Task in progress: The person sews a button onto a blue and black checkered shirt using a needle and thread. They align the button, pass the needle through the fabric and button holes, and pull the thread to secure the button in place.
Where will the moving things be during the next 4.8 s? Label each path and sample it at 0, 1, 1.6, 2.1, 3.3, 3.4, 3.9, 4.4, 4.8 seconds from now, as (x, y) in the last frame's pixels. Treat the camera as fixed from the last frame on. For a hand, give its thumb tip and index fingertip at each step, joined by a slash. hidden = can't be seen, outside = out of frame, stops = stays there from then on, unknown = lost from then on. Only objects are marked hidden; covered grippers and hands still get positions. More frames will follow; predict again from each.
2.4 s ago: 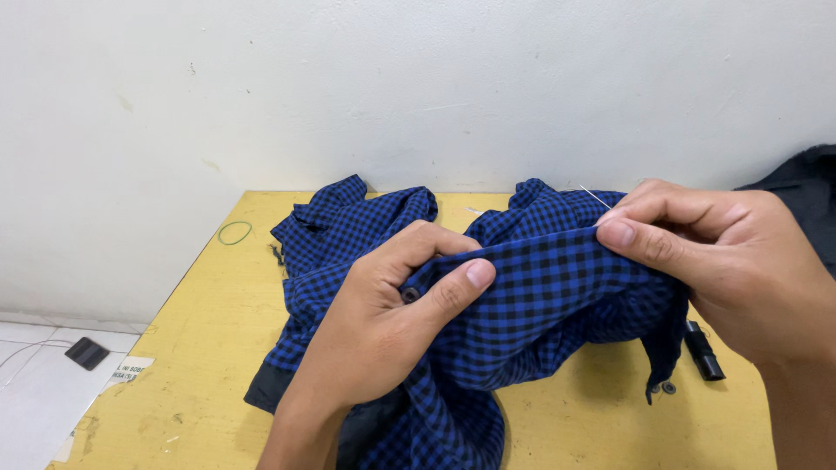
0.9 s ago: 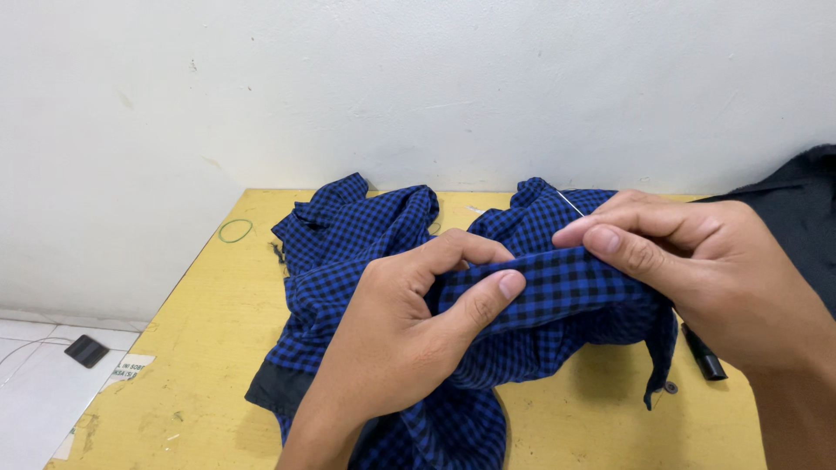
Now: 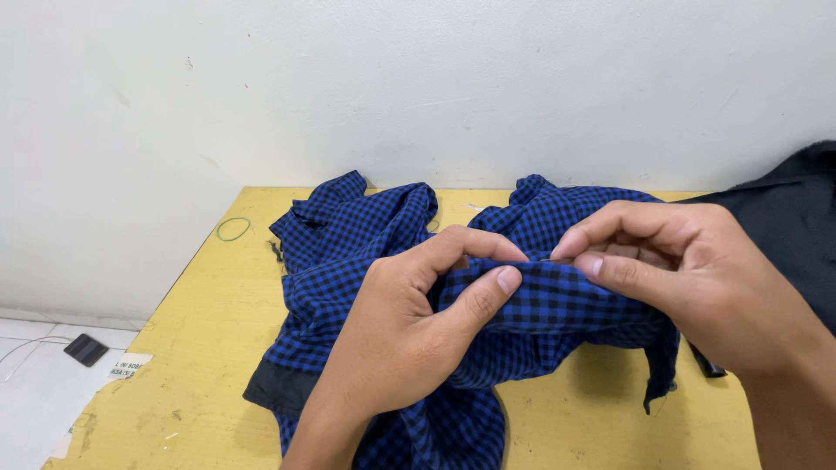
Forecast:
blue and black checkered shirt: (483, 313) (478, 298) (471, 319) (468, 324) (457, 330) (455, 331) (460, 323) stops
sewing needle with thread: hidden (556, 266) (552, 278) (516, 321) hidden hidden hidden (552, 299) (552, 299)
left hand: (512, 279)/(516, 259) (506, 343)/(489, 315) (384, 368)/(366, 345) (360, 386)/(347, 379) (190, 417)/(193, 377) (236, 388)/(236, 357) (443, 399)/(426, 348) (416, 433)/(371, 393) (395, 364)/(374, 369)
right hand: (588, 260)/(575, 252) (584, 269)/(576, 267) (576, 276)/(576, 273) (548, 314)/(541, 306) (587, 296)/(584, 290) (589, 296)/(584, 288) (553, 325)/(551, 309) (553, 374)/(545, 297) (524, 343)/(518, 327)

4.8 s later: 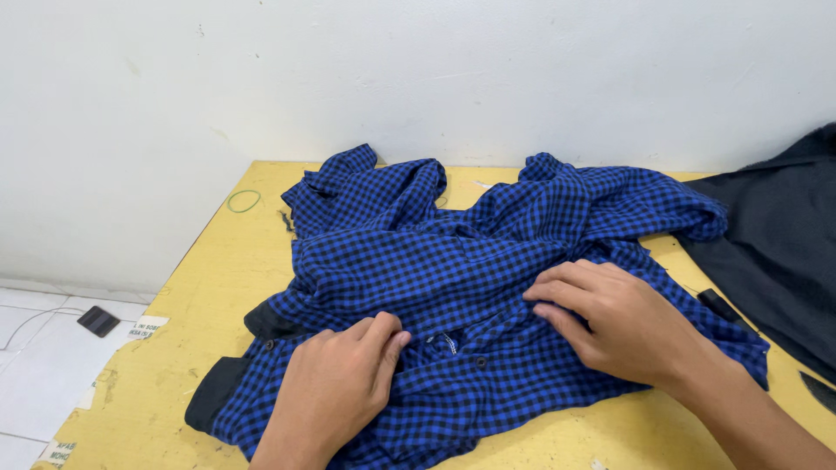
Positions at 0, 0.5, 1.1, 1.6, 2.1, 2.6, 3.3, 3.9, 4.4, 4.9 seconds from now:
left hand: (409, 337)/(387, 342) (310, 321)/(320, 308) (316, 356)/(312, 334) (268, 393)/(254, 395) (329, 406)/(323, 396) (360, 415)/(369, 404) (346, 364)/(336, 371) (361, 385)/(338, 376) (357, 397)/(311, 370) (306, 384)/(295, 359)
right hand: (538, 317)/(532, 301) (549, 376)/(547, 356) (530, 378)/(530, 368) (537, 388)/(534, 374) (587, 378)/(587, 358) (480, 398)/(461, 333) (540, 382)/(559, 376) (576, 329)/(588, 319) (594, 329)/(607, 321) (613, 325)/(622, 317)

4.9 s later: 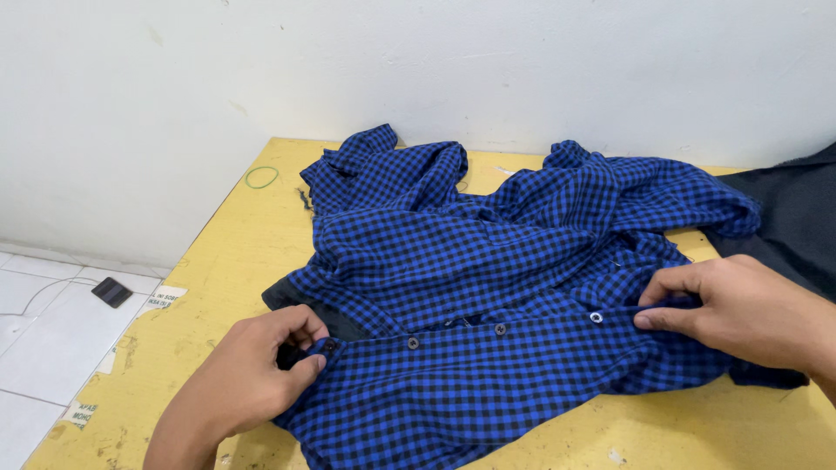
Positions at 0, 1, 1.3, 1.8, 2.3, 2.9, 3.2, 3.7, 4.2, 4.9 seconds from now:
blue and black checkered shirt: (490, 287) (492, 287) (493, 285) (493, 286) (492, 287) (493, 290) (486, 290) (468, 295) stops
left hand: (327, 362)/(316, 337) (330, 361)/(335, 321) (315, 322)/(313, 317) (294, 325)/(295, 323) (288, 304)/(293, 286) (434, 360)/(438, 305) (420, 375)/(399, 299) (371, 376)/(346, 297) (357, 379)/(341, 297) (357, 377)/(341, 296)
right hand: (640, 322)/(649, 315) (662, 316)/(685, 317) (646, 293)/(667, 286) (640, 299)/(653, 290) (640, 302)/(650, 292) (638, 305)/(616, 256) (617, 319)/(592, 295) (648, 337)/(622, 303) (644, 301)/(643, 274) (714, 240)/(698, 238)

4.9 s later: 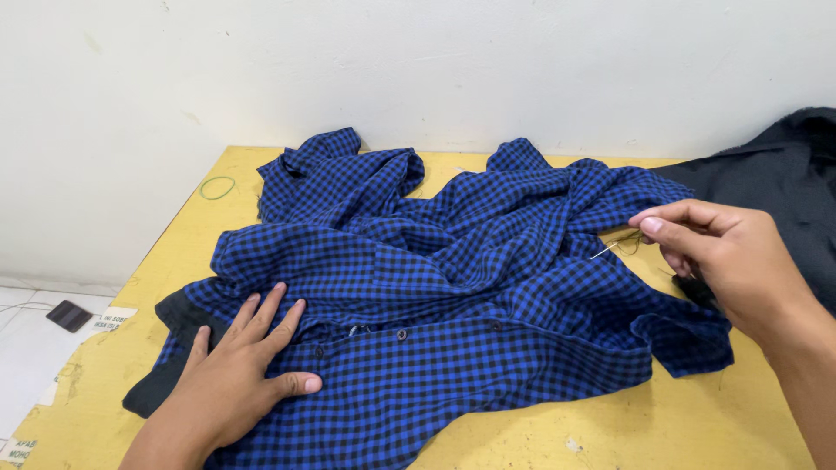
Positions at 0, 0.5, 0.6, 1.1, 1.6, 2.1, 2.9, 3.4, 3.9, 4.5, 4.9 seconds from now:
sewing needle with thread: (605, 251) (650, 244) (660, 243) (713, 235) stops
left hand: (317, 385)/(299, 305) (313, 385)/(297, 304) (312, 385)/(297, 304) (303, 383)/(292, 303) (302, 385)/(291, 302) (296, 391)/(289, 305) (294, 393)/(287, 307) (290, 390)/(284, 306) (287, 389)/(281, 306) (287, 391)/(278, 306) (288, 362)/(271, 299)
right hand: (647, 224)/(635, 224) (698, 226)/(701, 196) (684, 239)/(683, 203) (599, 299)/(631, 318) (574, 307)/(554, 258) (563, 294)/(560, 282) (591, 257)/(590, 245) (613, 328)/(618, 322) (650, 343)/(654, 327) (642, 267)/(645, 259) (650, 269)/(639, 244)

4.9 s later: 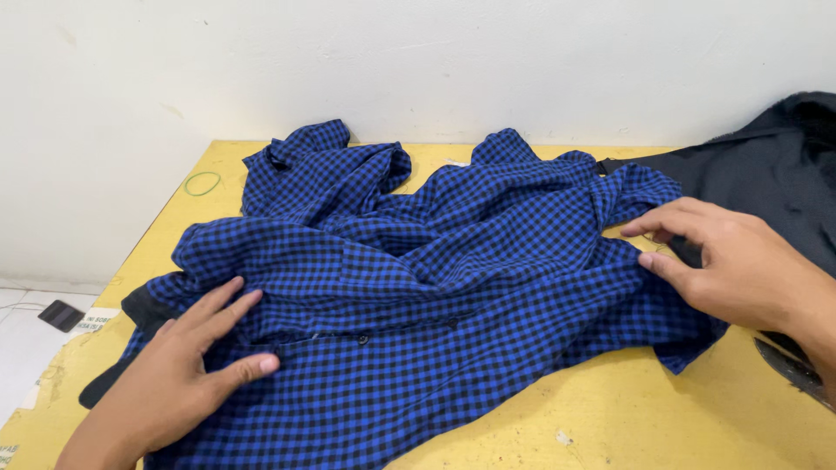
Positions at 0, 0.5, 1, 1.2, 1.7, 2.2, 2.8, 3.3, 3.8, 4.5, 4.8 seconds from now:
left hand: (273, 357)/(257, 294) (362, 359)/(363, 314) (358, 361)/(361, 311) (354, 361)/(360, 314) (354, 364)/(350, 313) (364, 362)/(355, 338) (376, 350)/(359, 317) (382, 351)/(374, 323) (379, 351)/(377, 327) stops
right hand: (642, 260)/(631, 234) (542, 319)/(523, 289) (559, 305)/(560, 289) (554, 302)/(565, 291) (556, 307)/(579, 301) (570, 313)/(589, 296) (586, 313)/(606, 309) (576, 314)/(603, 308) (630, 310)/(629, 300) (628, 281)/(619, 268) (594, 275)/(595, 255)

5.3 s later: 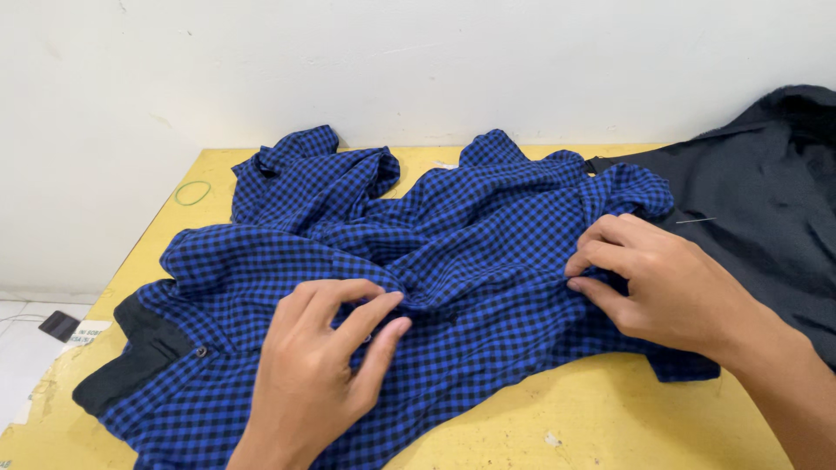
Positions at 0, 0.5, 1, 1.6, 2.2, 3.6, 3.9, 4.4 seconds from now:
blue and black checkered shirt: (402, 287) (406, 292) (382, 279) (373, 274) (368, 276) (376, 278) (380, 279) (393, 273)
left hand: (398, 330)/(392, 301) (560, 313)/(541, 279) (518, 239)/(504, 228) (504, 227)/(499, 226) (497, 237)/(492, 232) (521, 253)/(510, 233) (522, 256)/(511, 243) (492, 281)/(480, 278)
right hand: (570, 290)/(572, 272) (573, 283)/(575, 269) (586, 228)/(574, 224) (594, 210)/(585, 201) (596, 209)/(587, 213) (601, 223)/(599, 223) (605, 231)/(592, 230) (678, 258)/(682, 250)

